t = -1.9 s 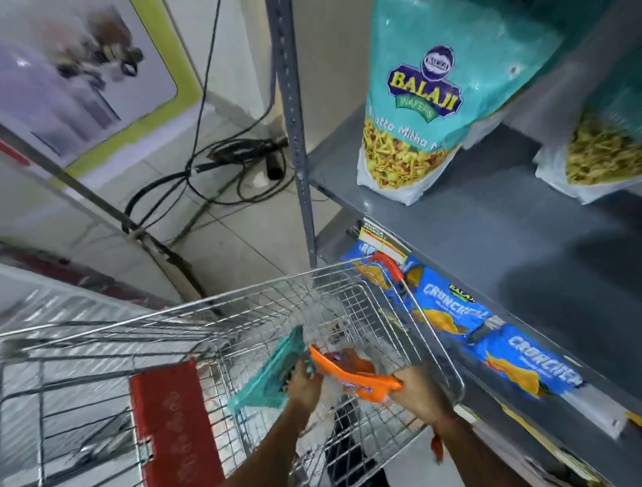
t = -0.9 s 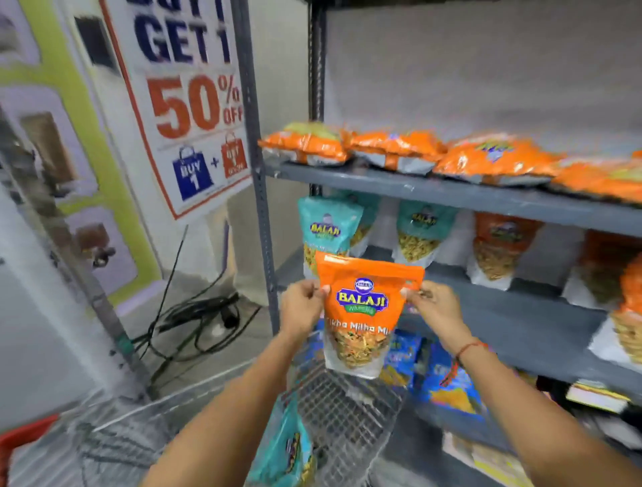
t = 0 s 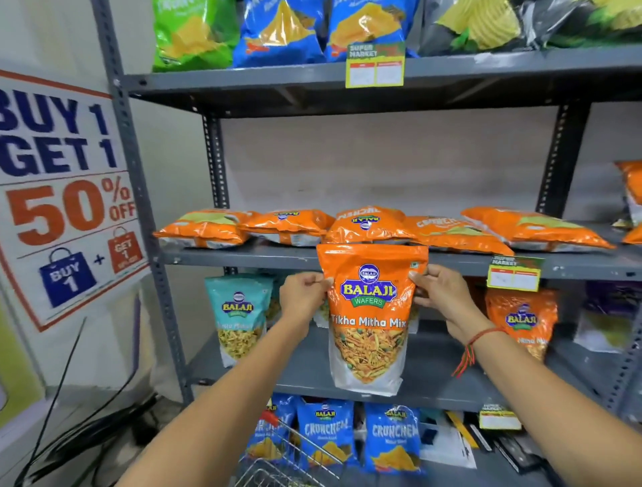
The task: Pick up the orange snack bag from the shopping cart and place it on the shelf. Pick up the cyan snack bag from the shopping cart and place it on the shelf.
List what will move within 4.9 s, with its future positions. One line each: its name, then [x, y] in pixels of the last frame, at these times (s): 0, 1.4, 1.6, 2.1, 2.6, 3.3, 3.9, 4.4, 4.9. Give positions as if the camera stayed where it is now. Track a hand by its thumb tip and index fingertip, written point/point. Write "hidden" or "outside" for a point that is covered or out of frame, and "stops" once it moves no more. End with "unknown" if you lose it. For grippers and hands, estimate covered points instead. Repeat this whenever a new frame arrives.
orange Balaji Tikha Mitha Mix pouch: [369, 316] [422, 329] stops
cyan Balaji Khatta Mitha Mix pouch: outside outside outside outside outside [247, 391] [313, 311] [316, 325] [326, 320]
left hand: [331, 278]/[332, 288] [337, 308]/[330, 307] [250, 356]/[243, 359] outside outside [194, 390]/[199, 397] [257, 285]/[262, 292] [278, 308]/[280, 313] [295, 307]/[298, 309]
right hand: [409, 269]/[406, 273] [396, 292]/[406, 287] [326, 331]/[331, 325] outside outside [278, 370]/[281, 377] [347, 273]/[345, 287] [345, 303]/[343, 314] [348, 304]/[351, 316]

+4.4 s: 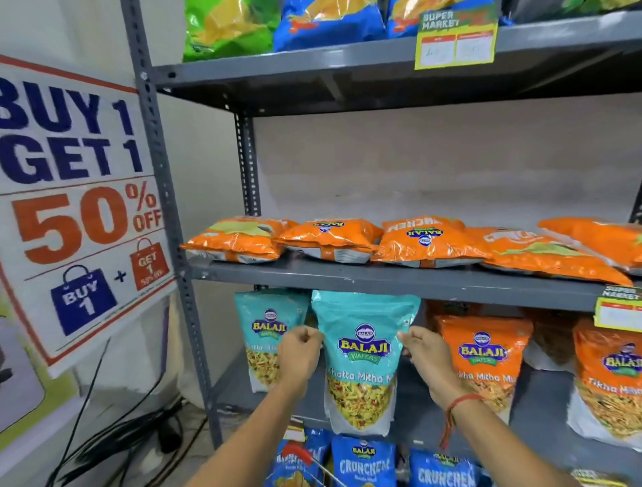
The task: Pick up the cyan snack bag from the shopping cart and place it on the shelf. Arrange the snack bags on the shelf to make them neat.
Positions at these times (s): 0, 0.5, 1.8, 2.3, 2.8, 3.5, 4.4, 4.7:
orange Balaji Tikha Mitha Mix pouch: [483, 363] [483, 363] [483, 363] [483, 363] [481, 368] [469, 362] stops
cyan Balaji Khatta Mitha Mix pouch: [363, 359] [368, 345] [374, 350] stops
second orange Balaji Tikha Mitha Mix pouch: [612, 384] [612, 384] [612, 384] [612, 384] [612, 384] [612, 384] [622, 382] [626, 382]
left hand: [319, 338]/[322, 347] [334, 330]/[338, 333] [354, 395]/[339, 377] [424, 404]/[415, 390] [474, 419]/[440, 391] [468, 413]/[453, 402] [616, 431]/[568, 402] [605, 434]/[576, 414]
right hand: [400, 335]/[399, 349] [396, 330]/[400, 344] [373, 401]/[385, 369] [471, 422]/[483, 405] [501, 425]/[516, 396] [499, 426]/[515, 393] [635, 444]/outside [628, 446]/[627, 420]

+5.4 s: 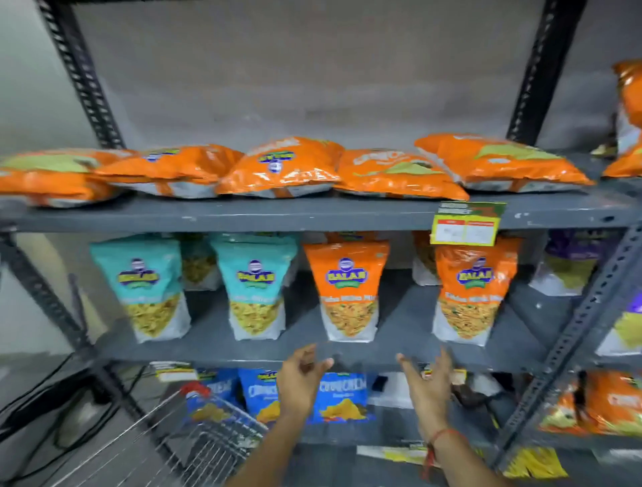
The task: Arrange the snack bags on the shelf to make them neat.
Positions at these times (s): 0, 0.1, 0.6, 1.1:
left hand: [330, 363]/[317, 352] [284, 371]/[270, 360] [133, 345]/[116, 340] [153, 333]/[140, 322]
right hand: [397, 358]/[435, 348] [352, 365]/[384, 348] [188, 359]/[208, 330] [155, 335]/[173, 316]

